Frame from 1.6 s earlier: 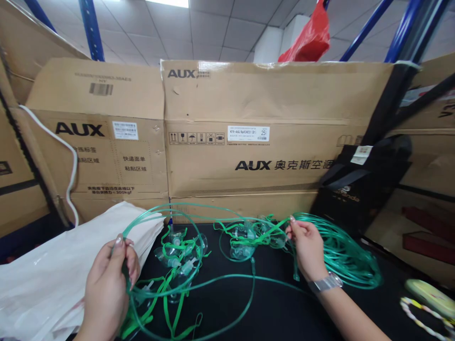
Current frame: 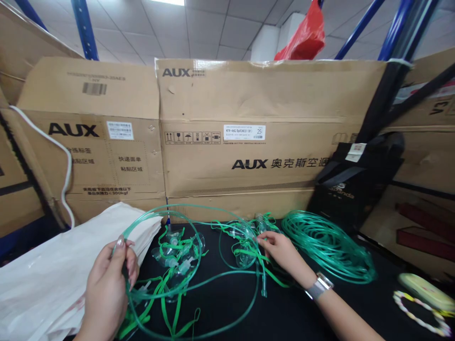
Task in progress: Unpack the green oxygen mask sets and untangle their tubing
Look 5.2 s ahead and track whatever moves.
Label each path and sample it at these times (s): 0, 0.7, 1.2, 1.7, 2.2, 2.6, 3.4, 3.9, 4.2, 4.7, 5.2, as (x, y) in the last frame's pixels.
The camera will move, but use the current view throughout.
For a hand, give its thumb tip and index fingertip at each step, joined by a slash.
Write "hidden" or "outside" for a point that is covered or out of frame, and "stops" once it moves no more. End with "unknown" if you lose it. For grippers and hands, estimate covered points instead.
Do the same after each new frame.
clear green oxygen tube: (192, 265) (194, 260) (198, 257) (194, 265) (193, 265) (198, 259) (192, 264) (194, 257) (201, 247) (207, 244) (195, 258)
oxygen mask with green strap: (245, 252) (242, 251) (243, 253) (244, 254) (246, 243) (249, 233) (251, 243) (267, 235) (267, 241) stops
right hand: (255, 238)/(256, 242) (264, 224)/(267, 227) (287, 224)/(287, 220) (270, 222)/(269, 221) (254, 232)/(263, 241) (281, 224)/(276, 217) (254, 234)/(256, 224) (275, 205)/(275, 206) (301, 176)/(304, 164) (288, 182)/(293, 162) (258, 218)/(253, 212)

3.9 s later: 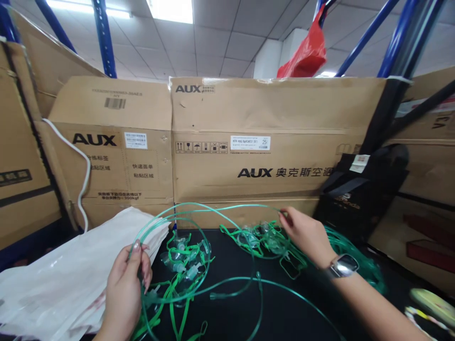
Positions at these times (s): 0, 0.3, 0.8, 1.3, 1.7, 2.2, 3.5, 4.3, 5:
clear green oxygen tube: (203, 263) (211, 253) (217, 251) (203, 264) (199, 272) (200, 279) (191, 277) (241, 259) (235, 235)
oxygen mask with green strap: (274, 244) (281, 257) stops
left hand: (145, 244)/(148, 251) (147, 245)/(152, 255) (149, 245)/(153, 255) (151, 246)/(155, 254) (155, 250)/(158, 254) (152, 248)/(156, 256) (166, 262)/(170, 268) (190, 269)/(180, 234) (194, 189)/(198, 191)
right hand: (281, 215)/(281, 215) (306, 188)/(308, 176) (294, 193)/(298, 175) (264, 227)/(259, 220) (243, 267)/(243, 265) (262, 316)/(252, 289) (193, 256)/(193, 255) (250, 198)/(245, 205) (273, 189)/(273, 198)

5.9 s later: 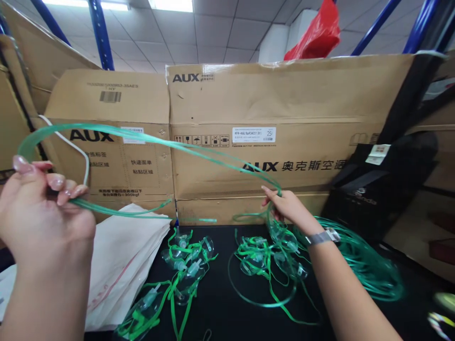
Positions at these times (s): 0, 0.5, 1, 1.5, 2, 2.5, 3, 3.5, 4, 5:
clear green oxygen tube: (185, 189) (220, 187) (210, 231) (212, 222) (190, 229) (185, 247) (218, 248) (229, 269) (232, 267) (244, 272)
right hand: (262, 188)/(263, 206) (311, 158)/(289, 167) (248, 232)/(255, 222) (191, 262)/(187, 249) (202, 331)/outside (148, 338)/(138, 325) (258, 232)/(254, 234) (278, 226)/(272, 218) (256, 254)/(245, 242) (312, 233)/(351, 210)

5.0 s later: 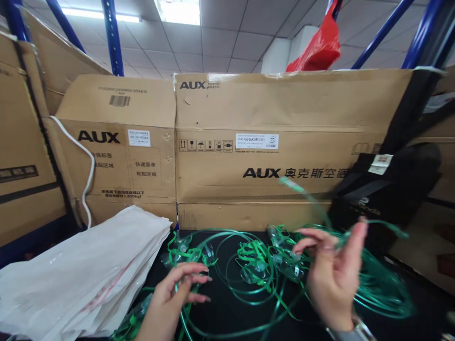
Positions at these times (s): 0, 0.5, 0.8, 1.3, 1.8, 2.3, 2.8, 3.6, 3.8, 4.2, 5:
clear green oxygen tube: (245, 279) (224, 276) (215, 274) (210, 264) (213, 283) (225, 280) (240, 267) (215, 288) (222, 283) (242, 284) (246, 282)
left hand: (197, 271)/(202, 265) (202, 275)/(208, 281) (196, 269)/(196, 288) (139, 250)/(142, 274) (166, 248)/(163, 268) (173, 249)/(172, 268) (175, 254)/(178, 244) (216, 305)/(209, 287) (220, 302)/(216, 300) (217, 314)/(202, 256) (212, 283)/(216, 292)
right hand: (316, 242)/(355, 219) (225, 321)/(210, 289) (254, 259)/(237, 252) (292, 230)/(283, 224) (270, 286)/(263, 300) (276, 238)/(263, 234) (311, 221)/(302, 215) (246, 300)/(230, 279) (248, 278)/(236, 263) (287, 239)/(280, 237) (277, 223)/(270, 234)

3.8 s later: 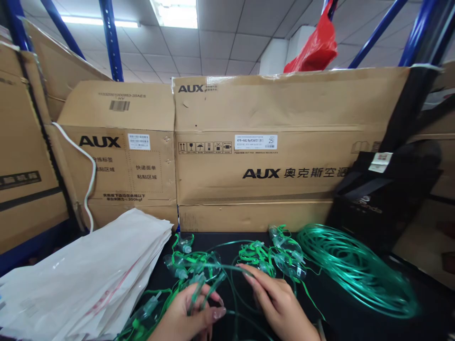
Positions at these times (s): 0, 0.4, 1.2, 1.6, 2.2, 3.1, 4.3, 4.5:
clear green oxygen tube: (224, 284) (244, 285) (247, 284) (284, 252) (240, 234) (250, 253) (238, 252) (240, 243)
left hand: (222, 304)/(218, 302) (220, 316)/(203, 258) (213, 285)/(218, 293) outside/(321, 333) (185, 193)/(195, 202) (204, 236)/(197, 217) (222, 215)/(213, 240) (209, 202)/(199, 226)
right hand: (249, 279)/(238, 264) (288, 240)/(281, 237) (278, 224)/(270, 235) (301, 166)/(306, 178) (332, 169)/(324, 185) (276, 181)/(264, 185) (244, 217)/(233, 218) (280, 183)/(268, 190)

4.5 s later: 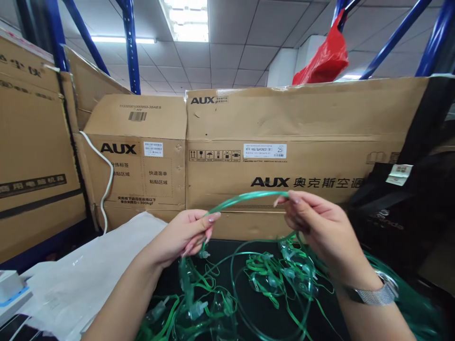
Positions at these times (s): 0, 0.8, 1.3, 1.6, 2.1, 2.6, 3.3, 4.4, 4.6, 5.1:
clear green oxygen tube: (249, 254) (251, 249) (246, 254) (243, 244) (239, 253) (245, 267) (261, 262) (271, 251) (251, 241) (230, 227)
left hand: (218, 211)/(208, 234) (211, 203)/(215, 201) (186, 189)/(185, 209) (158, 177)/(155, 203) (166, 178)/(160, 203) (217, 208)/(195, 232) (237, 226)/(232, 222) (237, 220)/(237, 249) (215, 198)/(221, 221) (228, 209)/(233, 215)
right hand: (290, 195)/(277, 201) (281, 196)/(271, 193) (264, 215)/(265, 222) (274, 209)/(277, 217) (263, 244)/(257, 244) (254, 271)/(233, 241) (283, 195)/(277, 208) (316, 180)/(300, 194) (276, 194)/(264, 205) (257, 200)/(237, 200)

